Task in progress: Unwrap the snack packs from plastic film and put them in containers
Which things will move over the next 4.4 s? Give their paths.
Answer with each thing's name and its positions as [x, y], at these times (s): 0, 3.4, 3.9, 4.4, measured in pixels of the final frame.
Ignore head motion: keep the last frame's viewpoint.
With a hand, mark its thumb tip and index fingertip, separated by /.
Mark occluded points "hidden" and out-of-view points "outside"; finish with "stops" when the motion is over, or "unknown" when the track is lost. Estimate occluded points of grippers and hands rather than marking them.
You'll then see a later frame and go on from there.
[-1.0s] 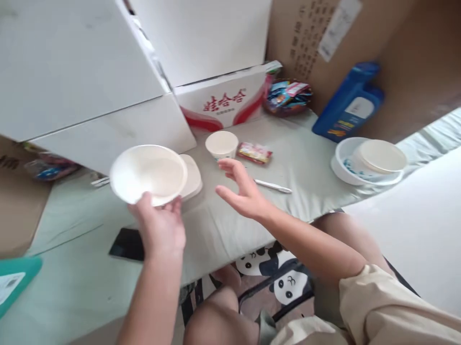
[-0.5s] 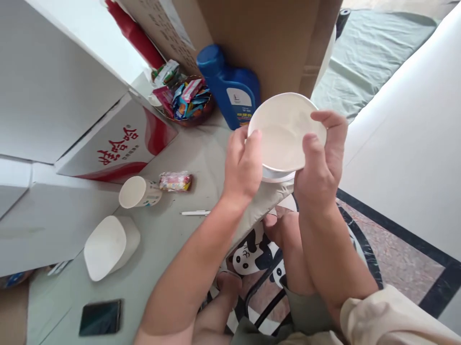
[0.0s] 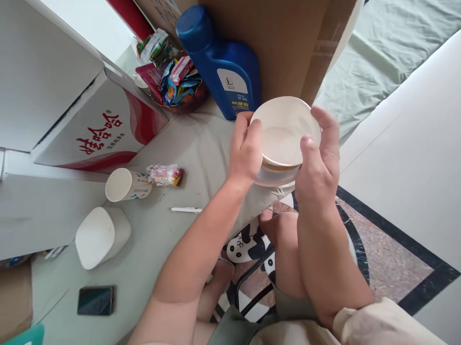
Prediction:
film-wrapped bundle of red snack packs: hidden [3, 278] [14, 291] [25, 302]
left hand: [253, 122]/[260, 124] outside unknown
right hand: [300, 143]/[307, 99] [23, 290]/[17, 273] [23, 311]/[20, 287] [29, 334]/[29, 302]

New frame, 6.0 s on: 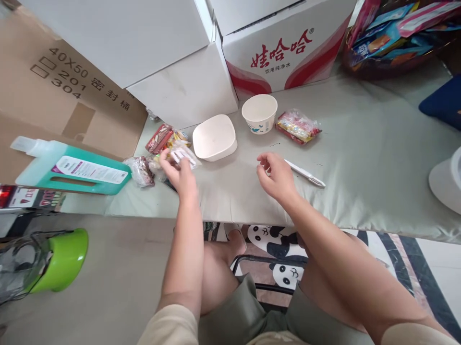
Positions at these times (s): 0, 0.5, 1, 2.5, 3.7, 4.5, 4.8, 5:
white rounded-square container: [215, 138] [215, 138] [238, 146] [224, 136] stops
paper cup with teal pattern: [259, 113] [259, 113] [259, 113] [258, 105] [274, 131] stops
white utility knife: [304, 172] [304, 172] [296, 170] [258, 113] [297, 150] [269, 164] [258, 174] [252, 180]
clear plastic film: [183, 156] [205, 163] [210, 164] [225, 174] [228, 176] [246, 180] [237, 171] [232, 168]
bunch of small blue-and-white biscuit packs: [183, 156] [205, 163] [210, 164] [225, 172] [227, 175] [246, 179] [236, 171] [231, 168]
left hand: [183, 160]/[169, 146] [201, 156]/[203, 155] [203, 157]/[207, 151] [226, 179]/[232, 167] [230, 184]/[234, 172] [243, 176]/[248, 165] [240, 178]/[233, 161] [235, 175]/[228, 163]
right hand: [259, 168]/[255, 164] [259, 167]/[256, 160] [278, 165]/[276, 158] [256, 124]/[258, 118] [282, 161]/[284, 161] [255, 174]/[267, 175] unknown

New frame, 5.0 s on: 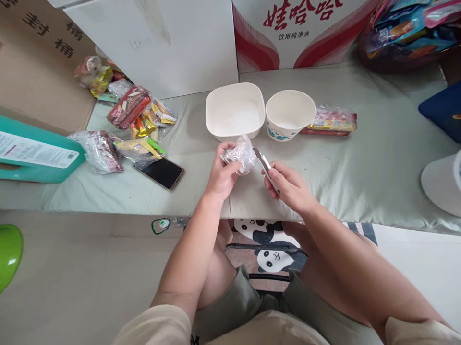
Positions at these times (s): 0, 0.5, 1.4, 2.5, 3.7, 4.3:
white utility knife: [267, 171] [259, 177] [306, 166] stops
clear plastic film: [240, 155] [227, 150] [265, 165] [252, 173] [261, 174] [230, 175]
bunch of small blue-and-white biscuit packs: [239, 155] [227, 150] [253, 166] [242, 158] [258, 164] [250, 170]
left hand: [246, 164]/[233, 148] [224, 151]/[215, 139] [247, 156]/[247, 151] [233, 143]/[246, 147] [248, 164]/[246, 172] [198, 174]/[202, 170]
right hand: [266, 166]/[267, 176] [261, 180]/[260, 190] [283, 160]/[289, 166] [281, 189]/[284, 191] [281, 163]/[253, 169] [252, 197]/[244, 187]

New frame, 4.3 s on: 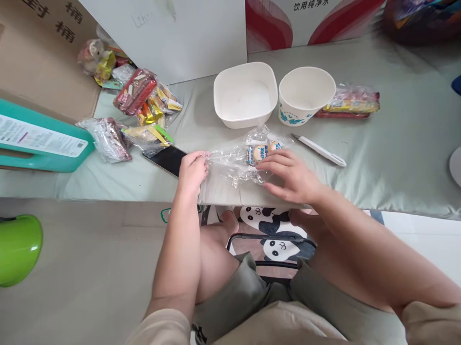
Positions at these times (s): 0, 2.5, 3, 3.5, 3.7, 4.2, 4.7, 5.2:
clear plastic film: [239, 161] hidden [239, 165] [253, 172] [253, 172] [253, 172] [257, 174] [260, 173]
bunch of small blue-and-white biscuit packs: [262, 153] [275, 167] [266, 164] [264, 165] [264, 162] [270, 162] [284, 143] [335, 129]
right hand: [263, 182]/[255, 172] [306, 149]/[300, 145] [266, 182]/[259, 165] [264, 182]/[256, 157] [265, 172]/[260, 154] [269, 174]/[260, 150] [280, 153]/[277, 133] [352, 119]/[316, 110]

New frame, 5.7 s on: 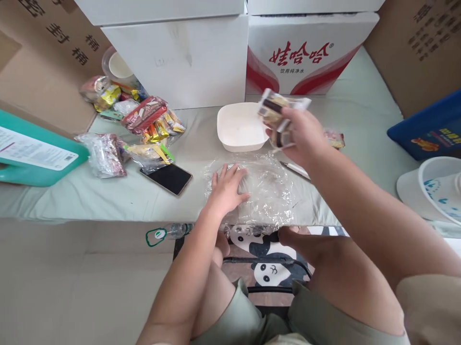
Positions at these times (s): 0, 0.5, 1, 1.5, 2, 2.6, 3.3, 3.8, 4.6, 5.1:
clear plastic film: [256, 192] [249, 196] [270, 208] [275, 200] [264, 190] [266, 194] [265, 193] [289, 187] [274, 192] [270, 196]
bunch of small blue-and-white biscuit packs: [281, 113] [240, 128] stops
left hand: [245, 195]/[246, 174] [249, 201]/[252, 183] [259, 219]/[259, 194] [258, 220]/[260, 196] [254, 200]/[242, 179] [253, 196]/[241, 178] [233, 183]/[224, 170] [254, 253]/[257, 203] [229, 193]/[228, 200] [225, 202]/[215, 214]
right hand: [277, 110]/[269, 105] [265, 173]/[260, 158] [283, 179]/[290, 165] [298, 157]/[298, 161] [275, 222]/[272, 213] [304, 188]/[301, 181] [284, 225]/[280, 227] [325, 173]/[334, 174] [306, 173]/[310, 172] [304, 177]/[314, 163]

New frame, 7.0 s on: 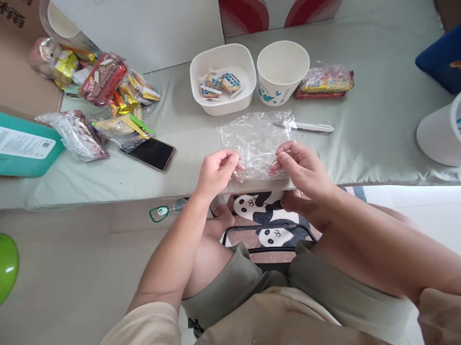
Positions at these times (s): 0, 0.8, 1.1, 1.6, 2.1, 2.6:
clear plastic film: [256, 146] [257, 157] [259, 155] [258, 157] [259, 160] [252, 159]
left hand: [240, 155]/[241, 163] [237, 167]/[224, 169] [243, 181]/[246, 179] [246, 183]/[252, 178] [242, 171]/[243, 153] [234, 169]/[240, 155]
right hand: [273, 153]/[276, 159] [261, 190]/[249, 176] [267, 186]/[254, 166] [267, 178]/[262, 178] [275, 162]/[271, 149] [265, 168]/[255, 165]

